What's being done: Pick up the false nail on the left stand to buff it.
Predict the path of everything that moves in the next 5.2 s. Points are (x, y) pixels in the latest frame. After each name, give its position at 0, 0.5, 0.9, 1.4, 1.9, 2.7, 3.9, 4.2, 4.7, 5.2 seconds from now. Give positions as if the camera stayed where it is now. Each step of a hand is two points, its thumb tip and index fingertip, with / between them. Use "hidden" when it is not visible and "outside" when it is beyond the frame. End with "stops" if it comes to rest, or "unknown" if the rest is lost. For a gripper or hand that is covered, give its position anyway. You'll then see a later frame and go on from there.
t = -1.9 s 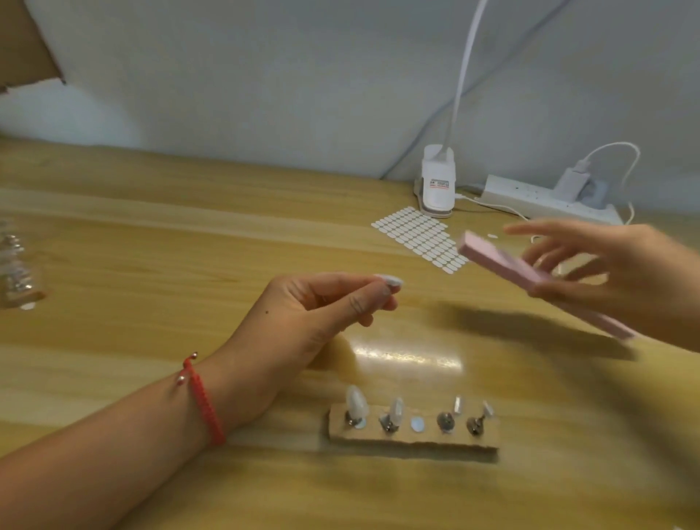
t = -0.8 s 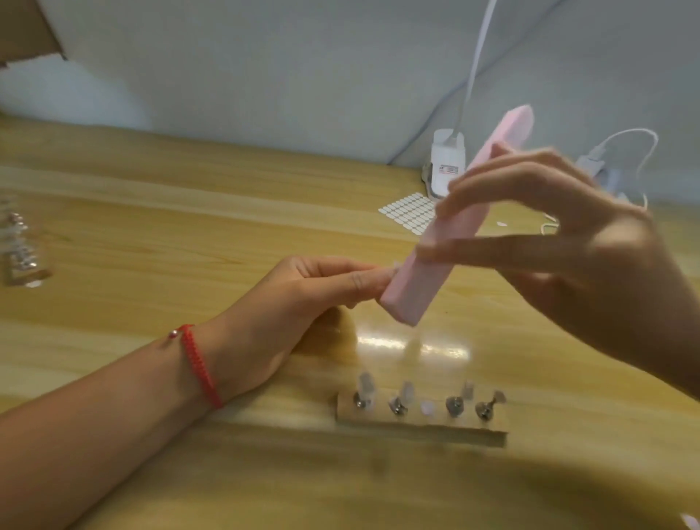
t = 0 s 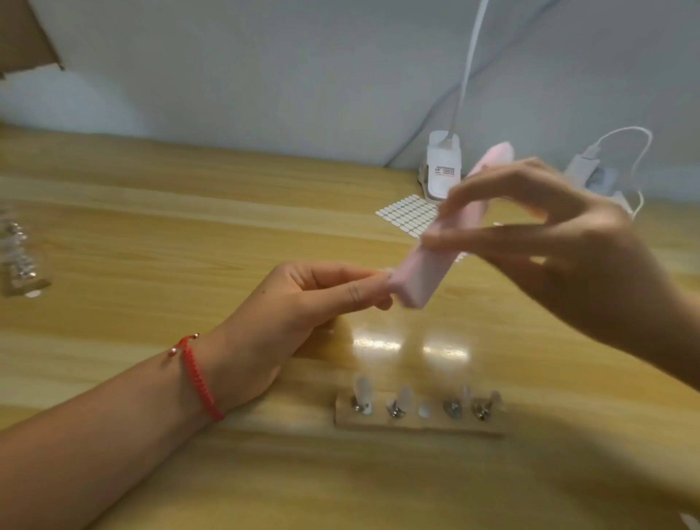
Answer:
pink nail buffer: (451, 226) (441, 258) (442, 244) (421, 262) (514, 186) (510, 292) (505, 295) (506, 300) (504, 310) (518, 333)
false nail on metal holder: hidden hidden (405, 290) (398, 278) (390, 267) (413, 295) (412, 305) (415, 315) (418, 313) hidden
left hand: (397, 302)/(406, 289) (423, 338)/(420, 294) (403, 304)/(418, 285) (403, 301)/(416, 282) (386, 279)/(402, 268) (407, 309)/(413, 291) (412, 319)/(413, 300) (412, 324)/(419, 316) (417, 321)/(418, 306) (437, 328)/(441, 293)
right hand: (457, 235)/(430, 214) (449, 264)/(417, 238) (458, 258)/(440, 204) (434, 270)/(398, 251) (503, 210)/(495, 157) (421, 305)/(437, 210) (419, 309)/(425, 216) (419, 319)/(424, 233) (430, 330)/(415, 240) (438, 328)/(404, 253)

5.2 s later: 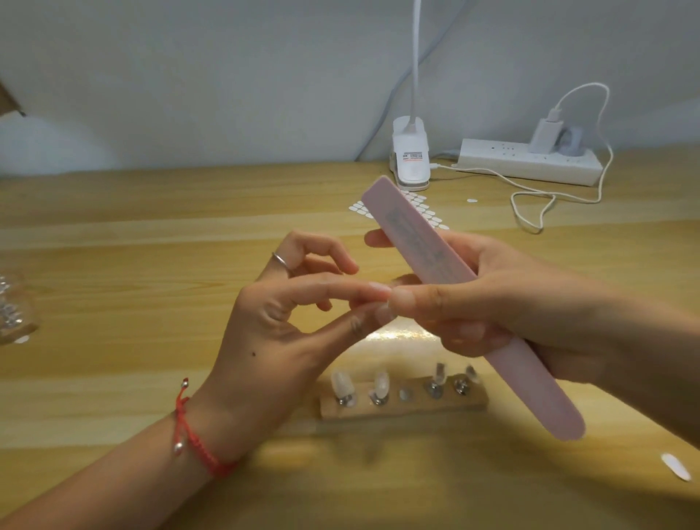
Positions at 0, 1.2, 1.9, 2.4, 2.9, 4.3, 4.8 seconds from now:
pink nail buffer: (470, 306) (478, 250) (385, 272) (379, 278) (477, 262) (477, 273) (412, 260)
false nail on metal holder: hidden (353, 263) (369, 290) (384, 302) (402, 317) (406, 385) (406, 385)
false nail on metal holder: (437, 380) (437, 380) (437, 380) (437, 380) (437, 380) (443, 395) (345, 253)
left hand: (396, 313)/(398, 279) (372, 269)/(372, 264) (359, 274)/(374, 267) (359, 281)/(367, 263) (415, 326)/(413, 310) (459, 397)/(451, 388) (349, 268)/(356, 248)
right hand: (392, 313)/(359, 245) (436, 165)/(383, 163) (383, 278)/(327, 229) (375, 291)/(322, 247) (443, 205)/(423, 164) (441, 220)/(415, 194) (414, 269)/(378, 234)

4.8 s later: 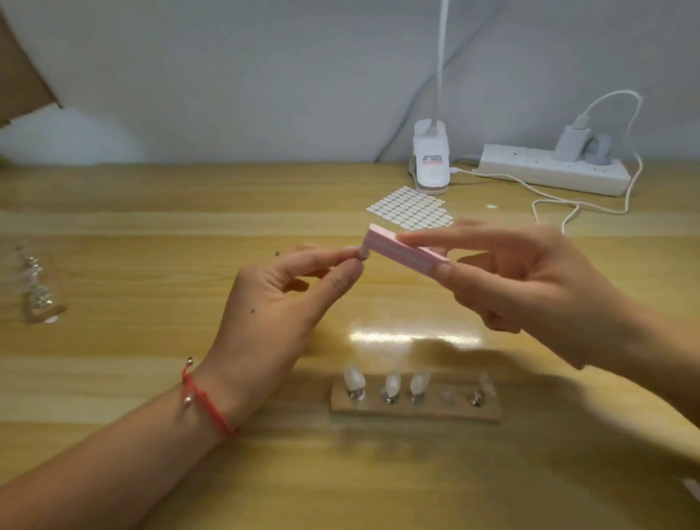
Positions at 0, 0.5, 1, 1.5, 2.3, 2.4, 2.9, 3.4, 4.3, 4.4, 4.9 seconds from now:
pink nail buffer: (431, 262) (419, 263) (419, 263) (415, 270) (418, 262) (396, 277) (408, 277) (422, 230) (384, 260) (407, 229) (372, 276)
false nail on metal holder: (363, 252) (359, 251) (356, 250) (361, 253) (370, 258) (369, 259) (367, 266) (365, 275) hidden hidden hidden
left hand: (366, 268)/(375, 248) (369, 269)/(381, 255) (363, 260)/(378, 247) (371, 269)/(385, 257) (368, 267)/(381, 250) (393, 292)/(410, 278) (374, 275)/(391, 271) (383, 285)/(390, 278) (360, 292)/(370, 320) (365, 293)/(371, 321) (363, 308)/(369, 314)
right hand: (432, 272)/(398, 235) (404, 278)/(372, 239) (402, 274)/(369, 237) (391, 278)/(365, 240) (400, 267)/(370, 231) (382, 279)/(353, 244) (394, 276)/(365, 244) (436, 240)/(415, 185) (413, 282)/(363, 294) (421, 260)/(380, 261) (405, 294)/(353, 320)

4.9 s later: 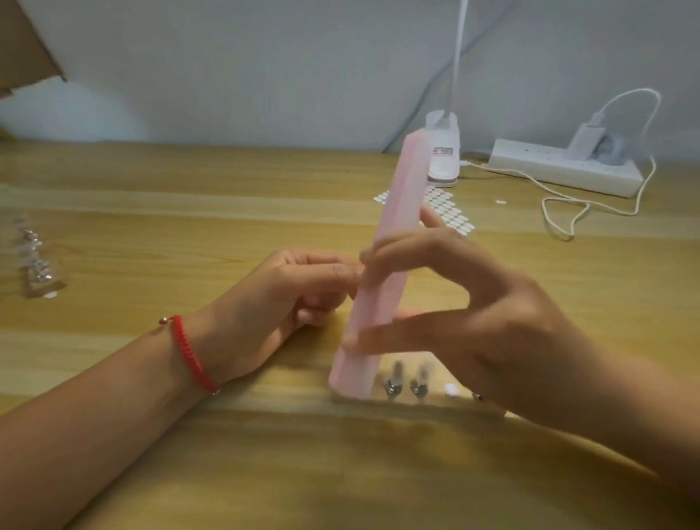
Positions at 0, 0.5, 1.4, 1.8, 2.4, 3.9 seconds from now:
pink nail buffer: (382, 262) (410, 233) (391, 280) (414, 247) (433, 234) (422, 208)
false nail on metal holder: hidden hidden hidden hidden (399, 276) (379, 259)
left hand: (372, 295)/(378, 301) (365, 277)/(371, 289) (403, 305)/(407, 293) (385, 280)/(408, 271) (392, 288)/(409, 278) (387, 277)/(402, 277)
right hand: (415, 283)/(360, 306) (416, 258)/(389, 234) (403, 296)/(370, 282) (419, 264)/(392, 229) (438, 249)/(412, 216) (415, 264)/(382, 260)

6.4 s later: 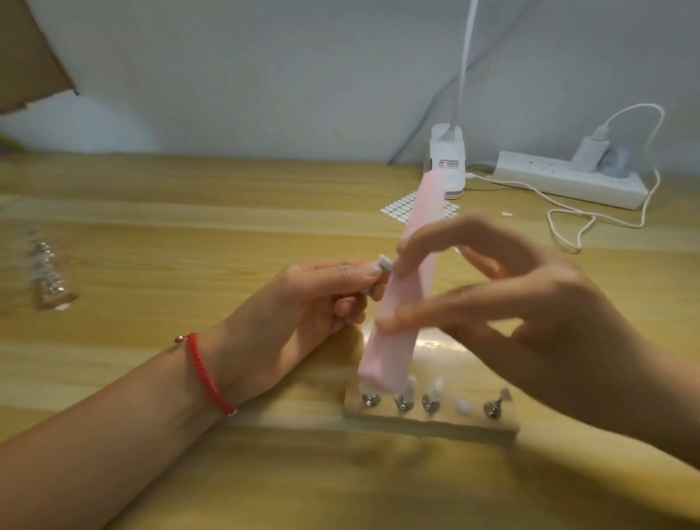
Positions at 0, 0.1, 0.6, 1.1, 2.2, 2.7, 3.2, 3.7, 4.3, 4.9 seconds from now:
pink nail buffer: hidden (414, 264) (401, 275) hidden (446, 238) (440, 251) (404, 284) (502, 299) stops
false nail on metal holder: (383, 268) (387, 270) hidden hidden hidden hidden hidden (398, 270) (412, 286) (473, 392)
left hand: (388, 291)/(382, 280) (399, 303)/(392, 287) (385, 286)/(407, 299) (390, 294)/(416, 302) (415, 313)/(418, 284) (403, 304)/(420, 289) (397, 298)/(417, 282) (396, 268)/(423, 273) (413, 285)/(430, 298) (388, 280)/(411, 278)

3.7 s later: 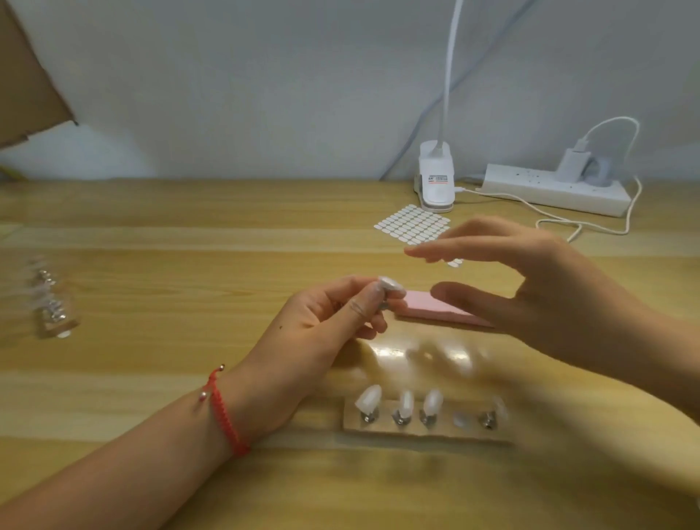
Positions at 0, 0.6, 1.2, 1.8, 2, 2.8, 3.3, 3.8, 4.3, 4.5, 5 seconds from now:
pink nail buffer: (462, 311) (462, 311) (462, 311) (462, 311) (462, 311) (475, 304) (426, 310) (417, 305) (414, 306) (416, 307) (483, 236)
false nail on metal holder: (389, 288) (403, 303) (465, 405) (464, 415) stops
false nail on metal holder: (493, 414) (493, 414) (493, 414) (489, 373) (487, 356) (383, 296) hidden hidden hidden hidden (403, 292)
left hand: (388, 287)/(414, 290) (404, 302)/(422, 314) (381, 298)/(403, 295) (381, 306)/(403, 288) (415, 338)/(412, 298) (392, 317)/(400, 289) (407, 318)/(420, 303) (401, 312)/(417, 293) (425, 320)/(420, 298) (434, 325)/(436, 314) (404, 313)/(418, 294)
right hand: (431, 294)/(402, 252) (414, 309)/(395, 244) (472, 430)/(439, 358) (478, 415)/(451, 404) (483, 365)/(467, 298) (457, 306)/(430, 276) (424, 320)/(398, 275) (433, 322)/(394, 272) (432, 322)/(393, 275) (434, 319)/(397, 268) (496, 256)/(483, 180)

